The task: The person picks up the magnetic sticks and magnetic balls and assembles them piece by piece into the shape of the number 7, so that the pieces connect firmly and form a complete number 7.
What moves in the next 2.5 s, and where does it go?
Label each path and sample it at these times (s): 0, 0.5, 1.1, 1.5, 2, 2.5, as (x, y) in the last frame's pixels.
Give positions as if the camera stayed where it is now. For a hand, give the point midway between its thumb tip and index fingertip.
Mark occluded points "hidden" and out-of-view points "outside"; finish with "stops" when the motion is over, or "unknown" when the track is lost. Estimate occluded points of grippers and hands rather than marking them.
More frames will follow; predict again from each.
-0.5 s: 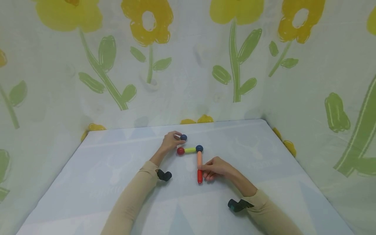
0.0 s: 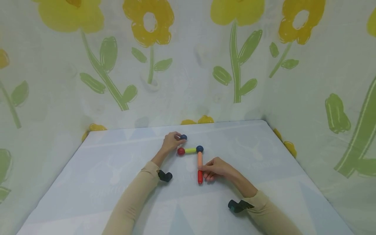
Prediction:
dark blue magnetic ball: (184, 138) (179, 139) (182, 146) (187, 159) (195, 177) (199, 185)
left hand: (182, 139) (177, 140) (181, 148) (187, 160) (194, 179) (197, 187)

